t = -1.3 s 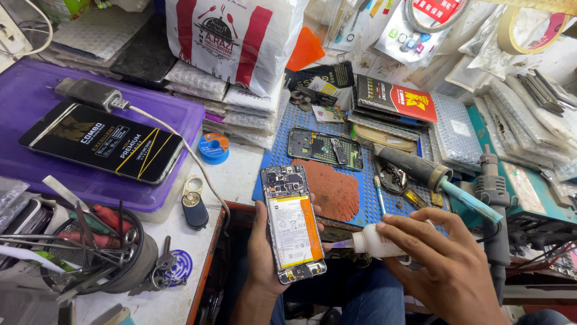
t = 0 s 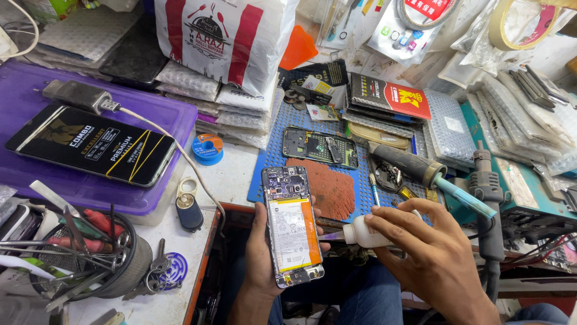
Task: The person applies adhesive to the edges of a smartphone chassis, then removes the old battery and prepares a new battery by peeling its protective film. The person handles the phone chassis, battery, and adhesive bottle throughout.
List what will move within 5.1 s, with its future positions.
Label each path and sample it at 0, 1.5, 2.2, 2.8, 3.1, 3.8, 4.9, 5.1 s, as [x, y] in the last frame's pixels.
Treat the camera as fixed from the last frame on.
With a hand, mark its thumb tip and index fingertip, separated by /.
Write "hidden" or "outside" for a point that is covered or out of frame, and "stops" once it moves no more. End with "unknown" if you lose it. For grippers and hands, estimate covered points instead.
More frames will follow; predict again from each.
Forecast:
opened smartphone with battery: [292, 226] [286, 203] [294, 197] [307, 193] [303, 189] [304, 187] [285, 182] [283, 182]
white adhesive bottle with purple nozzle: [371, 231] [314, 204] [323, 170] [337, 156] [312, 167] hidden hidden hidden
left hand: [257, 205]/[310, 199] [251, 181]/[299, 181] [264, 176]/[308, 180] [278, 172]/[320, 174] [273, 168]/[315, 167] [272, 170]/[315, 166] [255, 187]/[294, 163] [254, 186]/[293, 164]
right hand: [384, 252]/[373, 218] [325, 222]/[308, 190] [331, 190]/[319, 155] [343, 172]/[335, 139] [308, 198]/[317, 162] [252, 268]/[261, 228] [320, 206]/[337, 166] [319, 207]/[333, 167]

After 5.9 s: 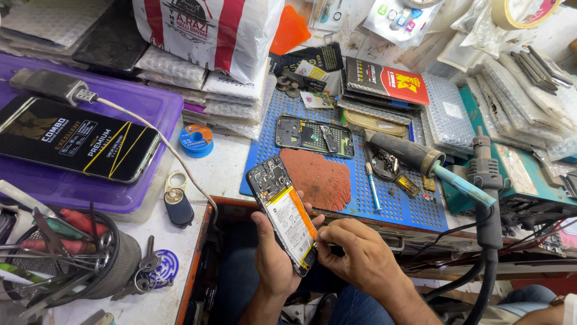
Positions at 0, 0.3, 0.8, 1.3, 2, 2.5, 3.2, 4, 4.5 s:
right hand: [318, 240]/[326, 228] [320, 240]/[338, 224] [328, 237]/[346, 220] [328, 242]/[322, 237] [329, 237]/[327, 222] [318, 245]/[321, 227] [328, 236]/[325, 235] [317, 228]/[321, 211] [323, 220]/[323, 217]

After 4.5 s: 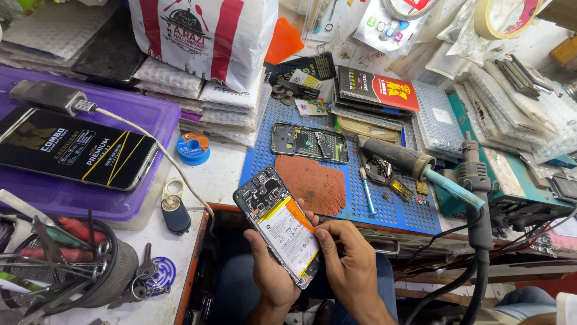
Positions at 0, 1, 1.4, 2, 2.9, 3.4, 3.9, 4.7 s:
left hand: [242, 233]/[291, 202] [243, 233]/[295, 201] [253, 237]/[296, 205] [252, 221]/[290, 201] [247, 217]/[285, 197] [250, 221]/[285, 199] [258, 226]/[291, 203] [252, 224]/[285, 202]
right hand: [321, 232]/[321, 230] [326, 230]/[318, 231] [303, 223]/[309, 207] [317, 197]/[312, 208] [309, 234]/[306, 222] [306, 226]/[305, 215] [308, 222]/[311, 213] [306, 222]/[310, 215]

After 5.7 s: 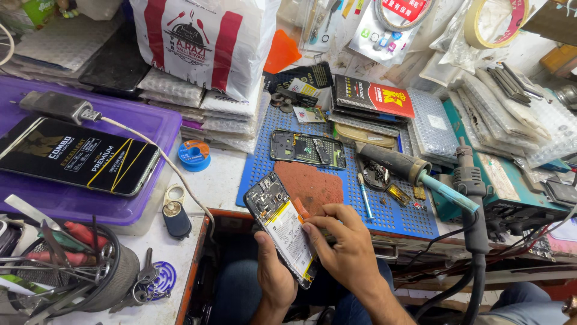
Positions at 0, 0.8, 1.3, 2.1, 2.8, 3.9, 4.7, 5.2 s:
white adhesive bottle with purple nozzle: hidden hidden hidden hidden hidden [359, 176] [354, 179] [361, 199]
left hand: [256, 237]/[288, 211] [246, 237]/[282, 208] [249, 231]/[291, 209] [244, 224]/[298, 208] [240, 216]/[283, 195] [246, 214]/[291, 205] stops
right hand: [307, 229]/[310, 220] [311, 222]/[309, 221] [316, 223]/[322, 212] [317, 231]/[321, 217] [254, 307]/[255, 284] [365, 183]/[357, 165] [366, 187]/[354, 171] [375, 209]/[362, 191]

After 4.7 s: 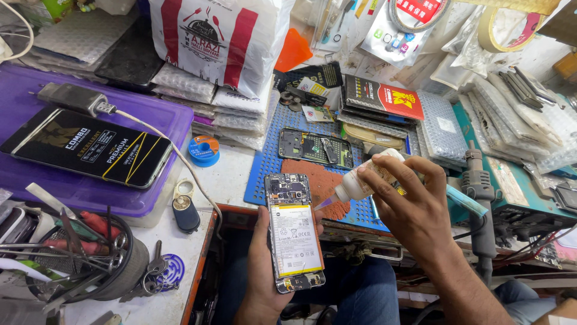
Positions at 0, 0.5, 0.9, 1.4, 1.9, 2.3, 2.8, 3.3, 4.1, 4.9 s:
opened smartphone with battery: [294, 233] [291, 233] [292, 233] [290, 233] [291, 231] [294, 231] [305, 229] [304, 227] [295, 225] [300, 234]
white adhesive bottle with purple nozzle: [362, 181] [370, 200] [371, 200] [370, 215] [372, 213] [356, 192] [281, 163] [217, 166] stops
left hand: [259, 210]/[303, 204] [257, 210]/[300, 203] [257, 210]/[301, 204] [256, 209]/[300, 203] [257, 209]/[302, 202] [259, 207]/[307, 203] [272, 207]/[311, 205] [270, 209]/[310, 202] [256, 213]/[299, 196] [259, 213]/[313, 211]
right hand: [374, 189]/[363, 173] [382, 211]/[370, 192] [385, 211]/[371, 191] [383, 224]/[370, 206] [382, 223]/[372, 205] [355, 210]/[366, 179] [269, 186]/[284, 160] [248, 161]/[255, 128] [323, 239]/[331, 237] [324, 248]/[341, 254]

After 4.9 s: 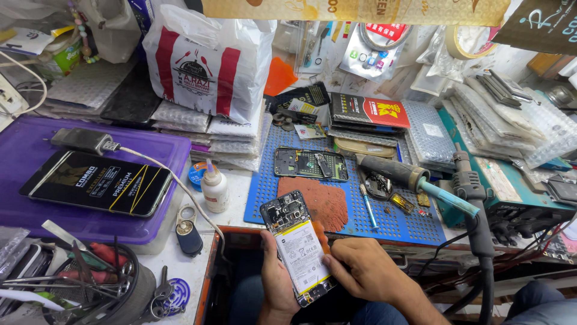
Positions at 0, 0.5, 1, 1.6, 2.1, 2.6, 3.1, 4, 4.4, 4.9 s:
left hand: [258, 231]/[311, 225] [260, 230]/[314, 224] [260, 231]/[313, 224] [254, 234]/[305, 220] [252, 231]/[303, 220] [251, 230]/[303, 212] [260, 237]/[305, 216] [263, 243]/[308, 222] [266, 242]/[312, 222] [265, 241]/[314, 220]
right hand: [325, 261]/[343, 266] [327, 261]/[344, 266] [327, 261]/[344, 266] [317, 257]/[327, 252] [328, 247]/[324, 252] [329, 246]/[327, 244] [312, 247]/[319, 221] [322, 228]/[325, 229] stops

